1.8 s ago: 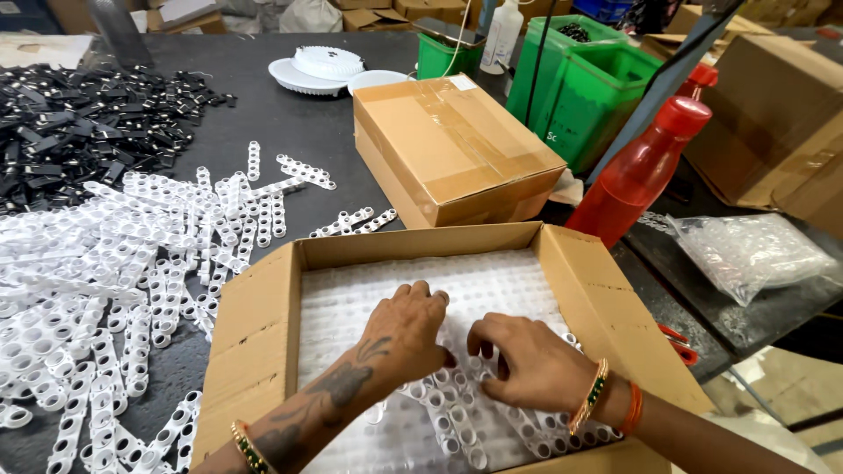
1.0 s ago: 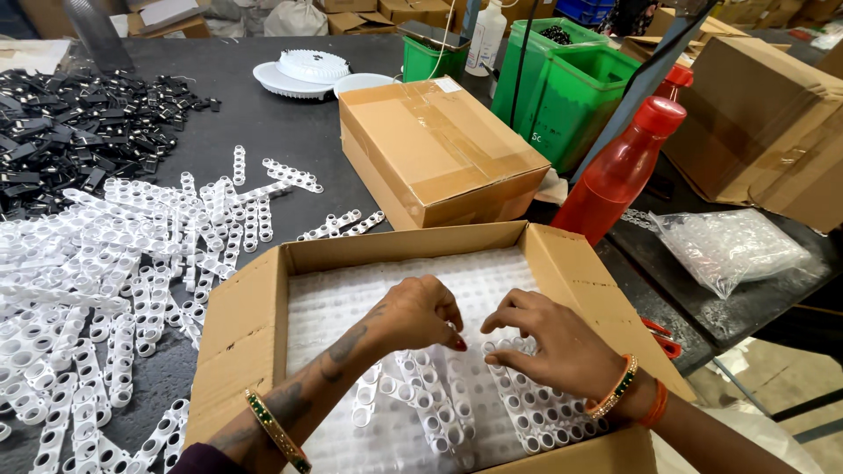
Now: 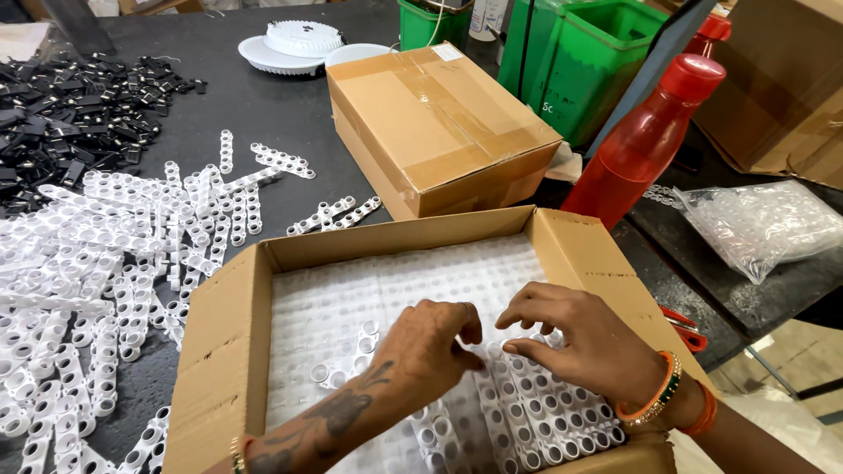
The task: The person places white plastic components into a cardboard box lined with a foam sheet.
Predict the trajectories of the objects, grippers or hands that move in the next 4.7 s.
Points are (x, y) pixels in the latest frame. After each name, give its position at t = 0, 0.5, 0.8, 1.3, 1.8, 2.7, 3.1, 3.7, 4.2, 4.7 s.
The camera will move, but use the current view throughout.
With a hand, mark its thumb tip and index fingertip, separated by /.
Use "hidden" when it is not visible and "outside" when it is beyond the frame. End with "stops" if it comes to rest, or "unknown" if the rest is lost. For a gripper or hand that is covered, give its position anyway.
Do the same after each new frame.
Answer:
white plastic strip with holes: (443, 432) (442, 435) (453, 426) (471, 416) (477, 414) (473, 408) (480, 412) (480, 412) hidden hidden
white plastic strip with holes: (424, 432) (424, 432) (424, 432) (418, 421) (431, 418) (444, 411) (451, 415) (464, 420) hidden hidden
white plastic strip with holes: (361, 358) (361, 358) (361, 358) (361, 358) (361, 358) (361, 358) (361, 358) (361, 358) (291, 405) (271, 372)
white plastic strip with holes: (332, 381) (332, 381) (332, 381) (332, 381) (332, 381) (332, 381) (332, 381) (332, 381) (332, 381) (313, 388)
left hand: (481, 362)/(473, 340) (405, 438)/(399, 389) (346, 431)/(350, 420) (409, 408)/(389, 361) (429, 406)/(428, 362) (447, 405)/(461, 386) (435, 387)/(460, 390) (455, 435)/(480, 379) (293, 388)/(305, 375) (284, 392)/(270, 406)
right hand: (506, 351)/(502, 327) (409, 404)/(410, 358) (424, 391)/(425, 362) (461, 377)/(446, 351) (469, 372)/(458, 347) (501, 431)/(487, 416) (510, 411)/(496, 396) (513, 368)/(498, 359) (425, 426)/(418, 422) (322, 413)/(342, 383)

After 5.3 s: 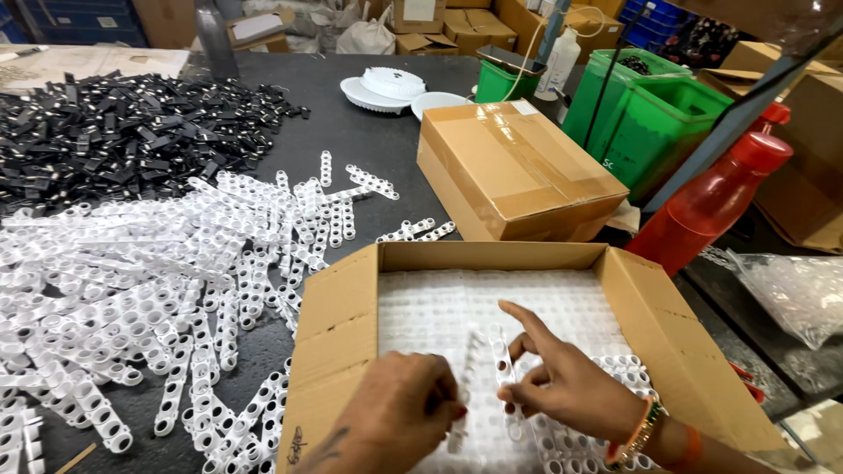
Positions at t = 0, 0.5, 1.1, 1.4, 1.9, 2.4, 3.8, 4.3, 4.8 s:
white plastic strip with holes: (507, 382) (522, 401) (523, 405) (527, 398) (517, 372) stops
white plastic strip with holes: (464, 392) (503, 402) (506, 406) (506, 398) (503, 373) stops
left hand: (460, 405)/(449, 400) (498, 431)/(491, 424) (495, 437)/(484, 427) (486, 433)/(475, 420) (450, 454)/(450, 443) (384, 420)/(378, 427) (390, 410)/(384, 431) (444, 430)/(434, 420) (447, 422)/(433, 420)
right hand: (500, 389)/(498, 309) (524, 392)/(512, 352) (524, 384)/(510, 361) (528, 401)/(513, 385) (470, 433)/(468, 434) (468, 435)/(475, 440) (474, 443)/(477, 446) (491, 429)/(481, 421) (466, 453)/(460, 451)

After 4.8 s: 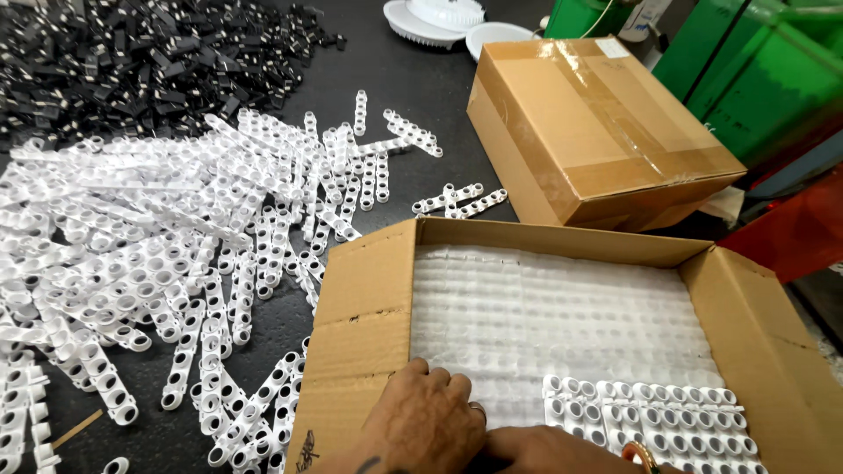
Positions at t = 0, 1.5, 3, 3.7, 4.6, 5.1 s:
small bunch of white plastic strips: hidden hidden (206, 281) (487, 332) (476, 324) (473, 322)
white plastic strip with holes: hidden hidden hidden (505, 341) (500, 400) (501, 407)
left hand: (470, 436)/(453, 427) (26, 393)/outside (263, 384)/(246, 315) (498, 372)/(477, 355) (475, 373)/(448, 325) (484, 371)/(462, 358)
right hand: outside/(480, 463) (275, 303)/(249, 240) (135, 286)/(96, 275) (528, 345)/(510, 322) (527, 402)/(507, 370) (549, 447)/(543, 445)

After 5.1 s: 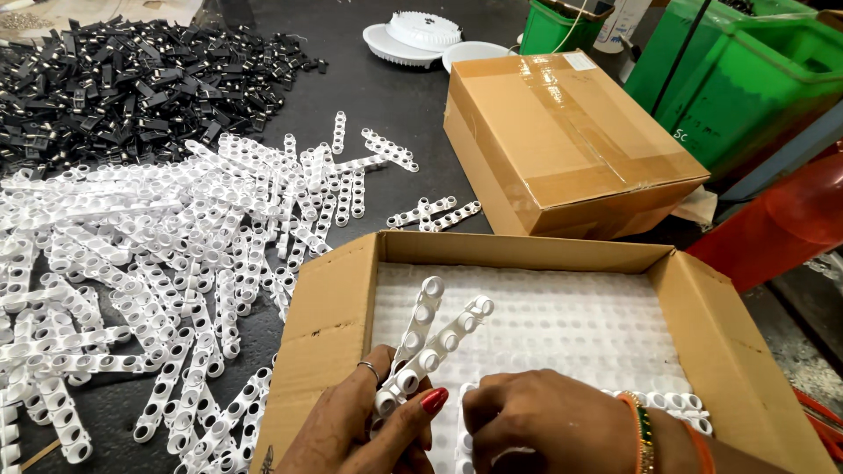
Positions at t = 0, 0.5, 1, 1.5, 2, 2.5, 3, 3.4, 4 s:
small bunch of white plastic strips: (423, 346) (427, 347) (451, 370) (447, 390) (429, 413) (434, 429) (453, 425) (473, 431) (496, 438)
white plastic strip with holes: (468, 435) (485, 430) (475, 442) (475, 442) (475, 442) (475, 442) hidden hidden hidden
left hand: (430, 399)/(414, 384) (432, 403)/(407, 377) (458, 433)/(417, 388) (437, 413)/(420, 422) (402, 456)/(391, 428) (428, 459)/(396, 423) (423, 422)/(433, 367) (448, 413)/(461, 370) (462, 436)/(474, 382)
right hand: outside outside (507, 369)/(488, 297) (471, 391)/(458, 377) (457, 424)/(445, 403) (470, 407)/(463, 378) (474, 407)/(473, 385) (496, 411)/(495, 381) (493, 412)/(496, 378)

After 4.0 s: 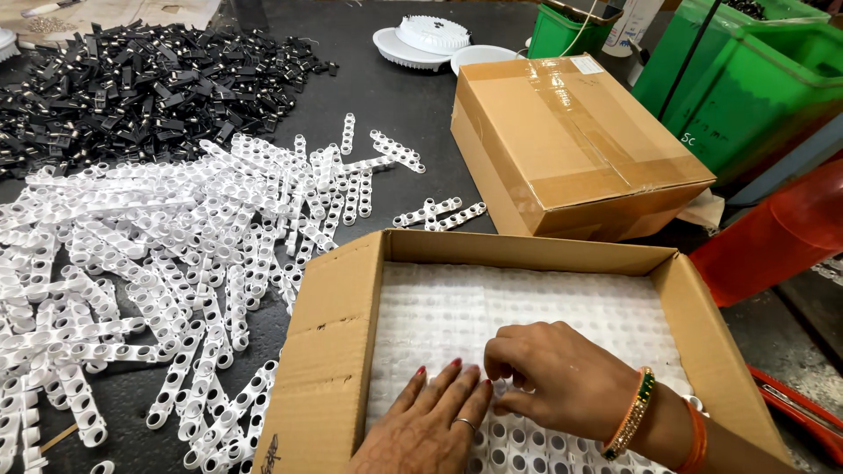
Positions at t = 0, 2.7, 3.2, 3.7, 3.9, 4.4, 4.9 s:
bunch of white plastic strips: hidden (187, 186) (186, 171) (219, 163) (367, 261) (453, 344) (355, 269)
white plastic strip with holes: hidden hidden hidden hidden hidden (645, 294) (393, 436)
left hand: (465, 434)/(477, 381) (247, 223)/(197, 193) (200, 190)/(200, 185) (235, 171)/(254, 188) (371, 265)/(385, 276) (468, 336)/(470, 340) (358, 256)/(379, 249)

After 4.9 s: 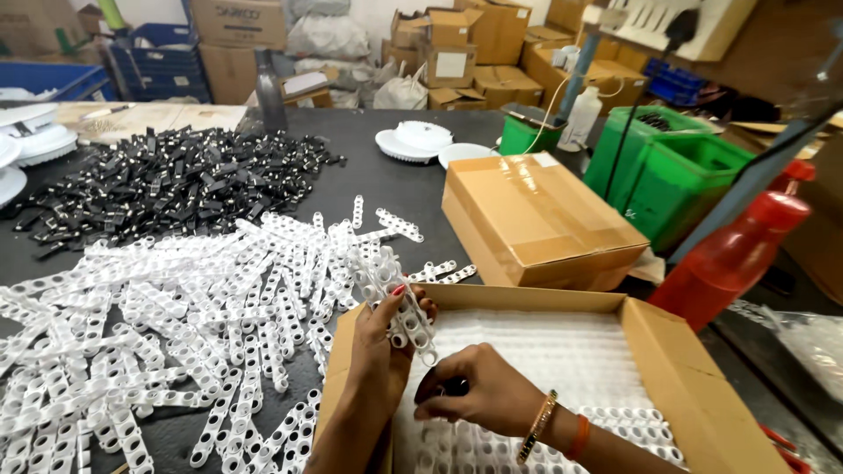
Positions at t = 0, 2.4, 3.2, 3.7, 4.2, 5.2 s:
bunch of white plastic strips: (395, 303) (407, 292) (470, 321) (458, 313) (401, 294) (403, 298)
white plastic strip with holes: (432, 428) (458, 398) hidden hidden hidden hidden
white plastic strip with holes: hidden hidden (493, 330) (507, 322) (498, 406) (427, 414)
left hand: (399, 292)/(412, 288) (415, 293)/(427, 277) (472, 322)/(488, 318) (466, 316)/(485, 315) (407, 289)/(422, 272) (410, 289)/(424, 268)
right hand: (422, 409)/(424, 404) (471, 450)/(461, 448) (490, 294)/(482, 279) (488, 300)/(469, 283) (494, 398)/(485, 384) (432, 435)/(409, 391)

